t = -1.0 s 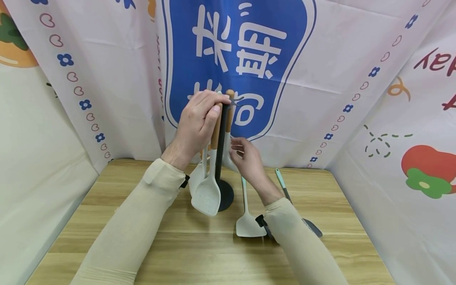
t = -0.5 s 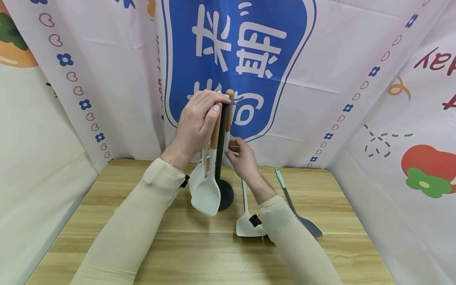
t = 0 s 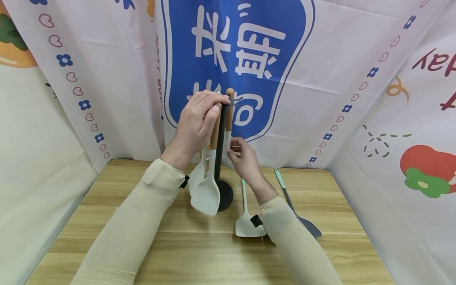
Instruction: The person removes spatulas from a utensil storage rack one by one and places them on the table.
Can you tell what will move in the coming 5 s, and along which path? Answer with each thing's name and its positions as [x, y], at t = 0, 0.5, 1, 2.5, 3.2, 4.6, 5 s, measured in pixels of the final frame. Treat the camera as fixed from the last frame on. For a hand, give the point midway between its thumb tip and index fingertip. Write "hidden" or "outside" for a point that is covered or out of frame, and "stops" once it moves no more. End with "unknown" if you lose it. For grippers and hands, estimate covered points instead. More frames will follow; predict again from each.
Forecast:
white spatula with wooden handle: [227, 140] [233, 139] [238, 141] [275, 150] [292, 154] [318, 176] [317, 184]
right hand: [222, 146] [226, 145] [231, 147] [266, 150] [282, 155] [310, 176] [309, 183]

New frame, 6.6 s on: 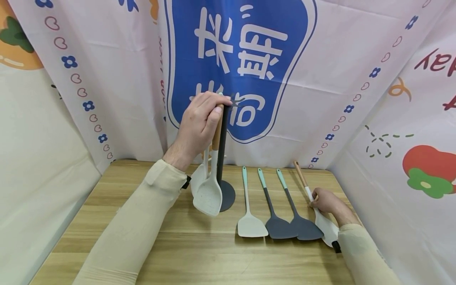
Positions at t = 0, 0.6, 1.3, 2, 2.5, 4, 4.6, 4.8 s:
right hand: [305, 203] [306, 205] [307, 204] [297, 176] [281, 165] [220, 163] [208, 155] [209, 153]

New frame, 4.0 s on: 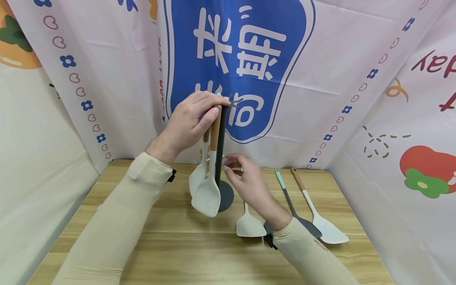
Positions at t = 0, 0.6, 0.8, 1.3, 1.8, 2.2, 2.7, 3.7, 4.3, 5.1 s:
white spatula with wooden handle: [212, 163] [212, 163] [212, 163] [212, 165] [212, 166] [220, 165] [239, 164] [275, 155] [299, 153] [328, 157]
right hand: [219, 163] [207, 154] [207, 153] [208, 154] [208, 156] [215, 156] [234, 154] [273, 145] [296, 141] [324, 145]

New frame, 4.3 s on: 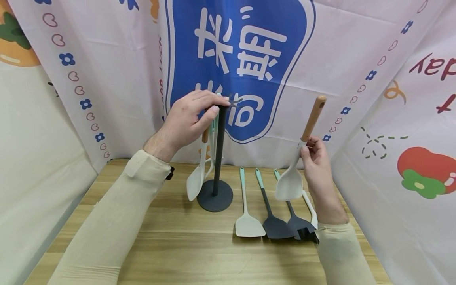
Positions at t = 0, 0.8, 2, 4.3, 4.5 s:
white spatula with wooden handle: [299, 154] [327, 157] [339, 175] hidden hidden
right hand: [295, 142] [323, 146] [330, 164] unknown

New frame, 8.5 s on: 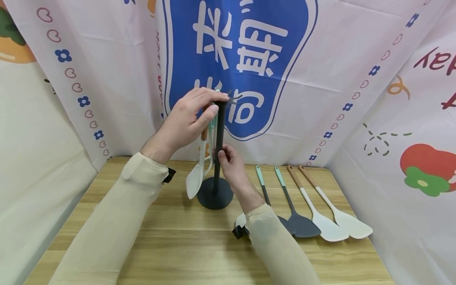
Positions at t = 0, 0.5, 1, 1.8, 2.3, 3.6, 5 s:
white spatula with wooden handle: [202, 151] [202, 151] [202, 151] [202, 151] [202, 151] [189, 156] [187, 183]
left hand: [216, 104] [193, 100] [191, 119] [198, 139] [199, 142] [185, 147] [186, 167]

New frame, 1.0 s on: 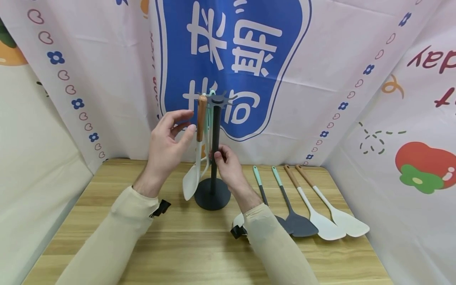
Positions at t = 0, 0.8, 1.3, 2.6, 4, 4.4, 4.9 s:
white spatula with wooden handle: [199, 151] [198, 152] [198, 152] [185, 157] [184, 184] [184, 188] [183, 194]
left hand: [186, 120] [193, 140] [195, 143] [181, 148] [182, 168] [183, 173] [182, 180]

